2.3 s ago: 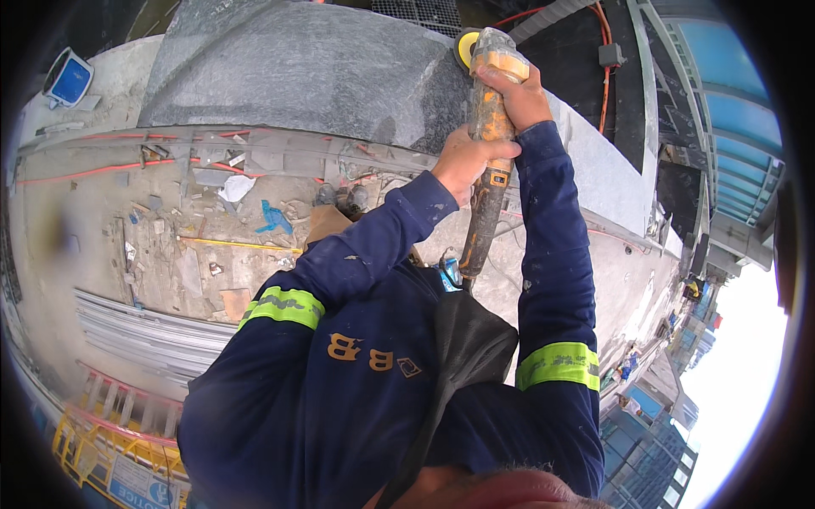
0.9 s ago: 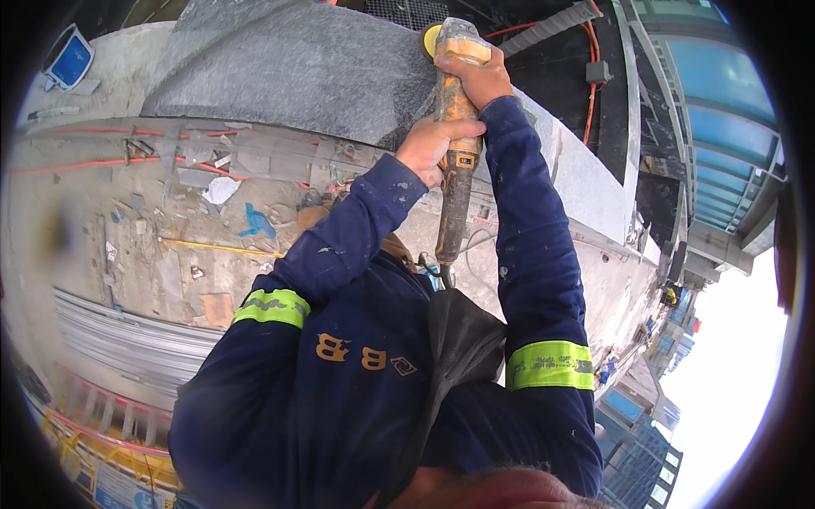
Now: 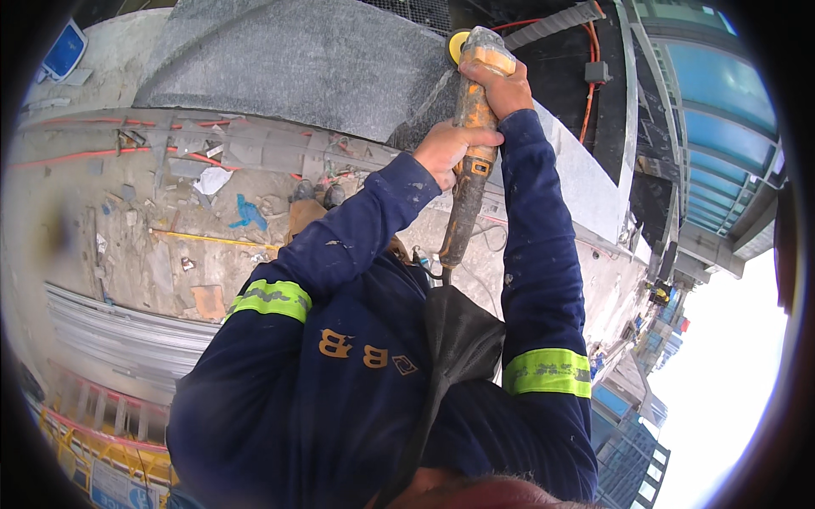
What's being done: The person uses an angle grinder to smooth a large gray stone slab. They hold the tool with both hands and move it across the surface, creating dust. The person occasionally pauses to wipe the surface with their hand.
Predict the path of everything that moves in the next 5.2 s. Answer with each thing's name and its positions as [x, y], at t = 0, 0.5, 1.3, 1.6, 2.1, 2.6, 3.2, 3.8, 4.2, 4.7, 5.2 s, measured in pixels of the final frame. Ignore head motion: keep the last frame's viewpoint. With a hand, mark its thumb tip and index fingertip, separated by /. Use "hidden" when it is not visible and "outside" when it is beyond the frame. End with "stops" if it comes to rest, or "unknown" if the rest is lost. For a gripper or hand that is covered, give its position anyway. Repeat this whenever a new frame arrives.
yellow and black angle grinder: [476, 144] [473, 144] [459, 135] [463, 129] [460, 121] [459, 120] [452, 118] [445, 119] [442, 119] [439, 119] [434, 115]
left hand: [498, 138]/[495, 129] [496, 138]/[493, 130] [480, 124]/[479, 117] [484, 114]/[482, 112] [481, 108]/[478, 101] [477, 104]/[475, 95] [470, 101]/[468, 92] [460, 102]/[459, 96] [457, 104]/[454, 96] [454, 102]/[451, 95] [450, 100]/[445, 94]
right hand: [461, 68]/[504, 62] [459, 68]/[502, 63] [437, 56]/[487, 41] [440, 50]/[486, 39] [429, 37]/[475, 25] [429, 36]/[472, 22] [421, 37]/[463, 24] [414, 43]/[452, 32] [412, 43]/[451, 34] [409, 43]/[446, 35] [401, 40]/[440, 31]

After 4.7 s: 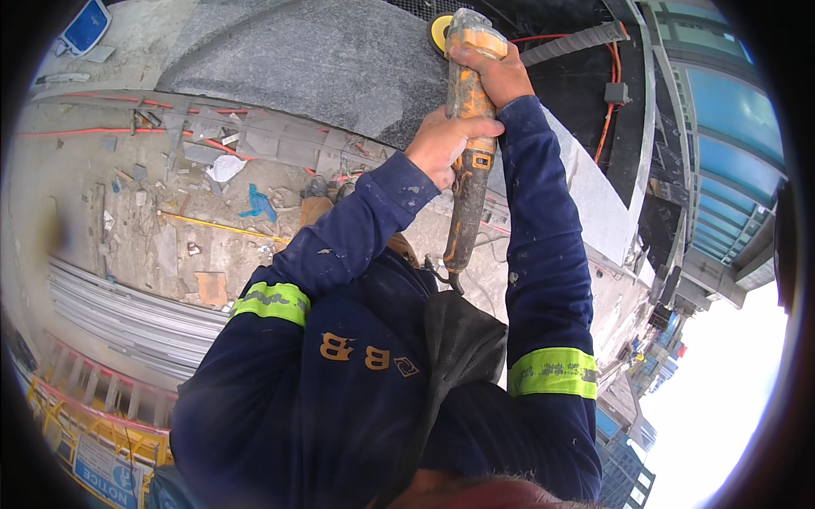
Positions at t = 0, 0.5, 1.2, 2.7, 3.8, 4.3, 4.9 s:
yellow and black angle grinder: [475, 139] [471, 134] [465, 128] [458, 133] [486, 161] [480, 148] [456, 135]
left hand: [495, 125]/[491, 115] [492, 122]/[485, 113] [485, 114]/[482, 105] [479, 116]/[478, 116] [506, 151]/[506, 144] [500, 138]/[499, 132] [476, 120]/[476, 121]
right hand: [451, 52]/[488, 47] [443, 49]/[482, 42] [435, 43]/[475, 32] [437, 52]/[485, 43] [480, 83]/[518, 80] [468, 71]/[513, 64] [441, 57]/[492, 49]

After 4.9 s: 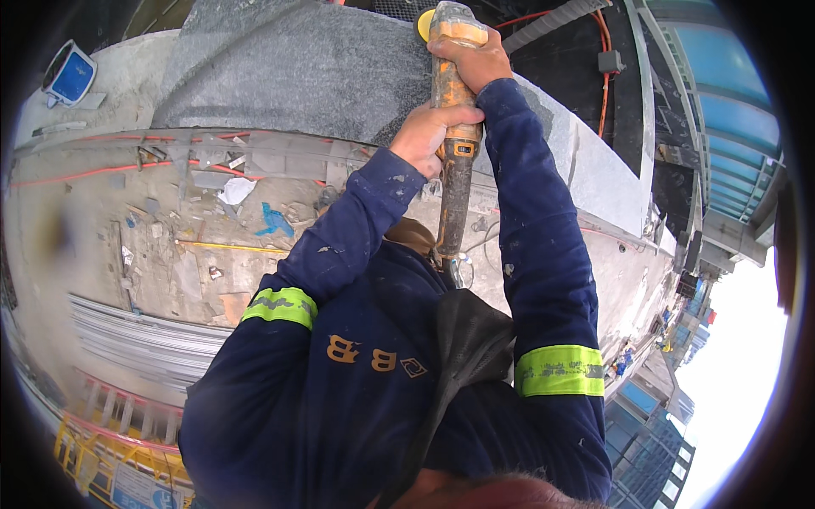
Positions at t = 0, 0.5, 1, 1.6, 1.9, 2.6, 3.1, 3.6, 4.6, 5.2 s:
yellow and black angle grinder: [458, 127] [487, 143] [446, 123] [474, 142] [437, 120] [438, 121] [424, 108] [418, 108] [407, 107] [407, 102]
left hand: [476, 108]/[477, 109] [504, 130]/[504, 124] [461, 110]/[462, 101] [494, 130]/[491, 119] [451, 101]/[454, 101] [453, 102]/[455, 102] [439, 93]/[440, 87] [433, 93]/[434, 85] [417, 86]/[419, 83] [418, 82]/[419, 78]
right hand: [430, 49]/[481, 34] [466, 63]/[508, 54] [408, 45]/[462, 20] [451, 61]/[495, 50] [398, 43]/[451, 16] [402, 44]/[458, 21] [380, 33]/[432, 7] [373, 32]/[425, 8] [358, 28]/[400, 5] [360, 25]/[404, 4]

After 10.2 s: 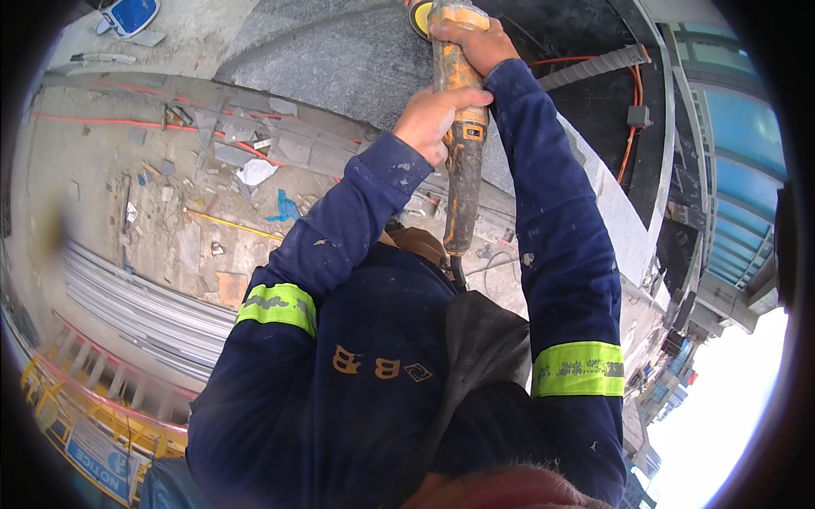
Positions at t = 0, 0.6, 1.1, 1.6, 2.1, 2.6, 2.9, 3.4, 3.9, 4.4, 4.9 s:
left hand: [486, 94]/[483, 97] [482, 94]/[480, 96] [481, 91]/[479, 96] [479, 90]/[479, 94] [478, 89]/[479, 91] [491, 99]/[491, 102] [480, 91]/[481, 95] [474, 84]/[476, 88] [470, 86]/[473, 93] [474, 91]/[475, 96] [480, 96]/[481, 100]
right hand: [435, 31]/[476, 27] [434, 30]/[473, 23] [431, 28]/[471, 21] [430, 27]/[470, 15] [431, 27]/[472, 14] [446, 39]/[491, 29] [435, 29]/[476, 16] [429, 23]/[470, 11] [421, 25]/[461, 11] [428, 30]/[473, 17] [436, 34]/[482, 24]

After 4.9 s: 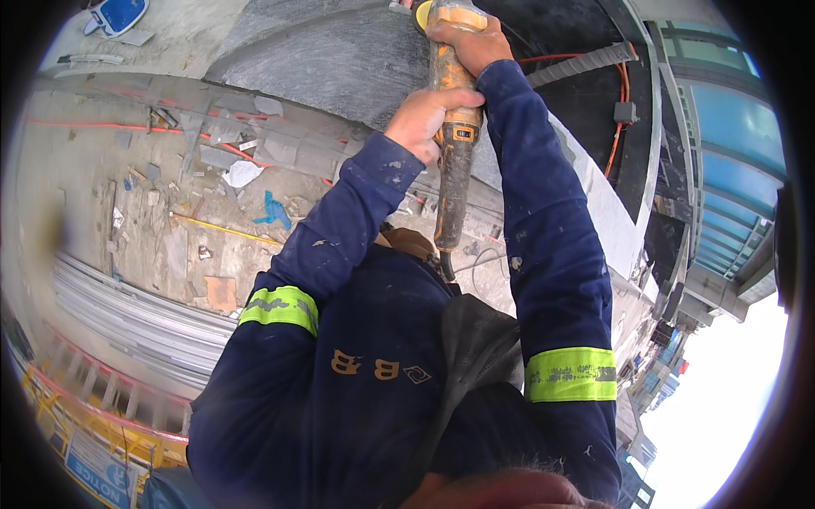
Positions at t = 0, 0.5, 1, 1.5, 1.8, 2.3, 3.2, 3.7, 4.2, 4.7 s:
yellow and black angle grinder: [458, 113] [491, 149] [480, 141] [478, 136] [476, 132] [469, 127] [453, 114] [462, 119] stops
left hand: [475, 96]/[475, 99] [511, 133]/[508, 135] [498, 121]/[498, 126] [496, 120]/[497, 122] [493, 112]/[493, 117] [487, 108]/[488, 113] [470, 92]/[472, 95] [477, 97]/[479, 102] [475, 99]/[477, 103] [478, 105]/[478, 109]
right hand: [430, 32]/[474, 23] [474, 67]/[518, 62] [459, 57]/[501, 49] [456, 54]/[499, 46] [452, 47]/[494, 37] [444, 42]/[484, 30] [425, 27]/[469, 16] [434, 33]/[477, 23] [430, 31]/[472, 19] [438, 41]/[485, 33]

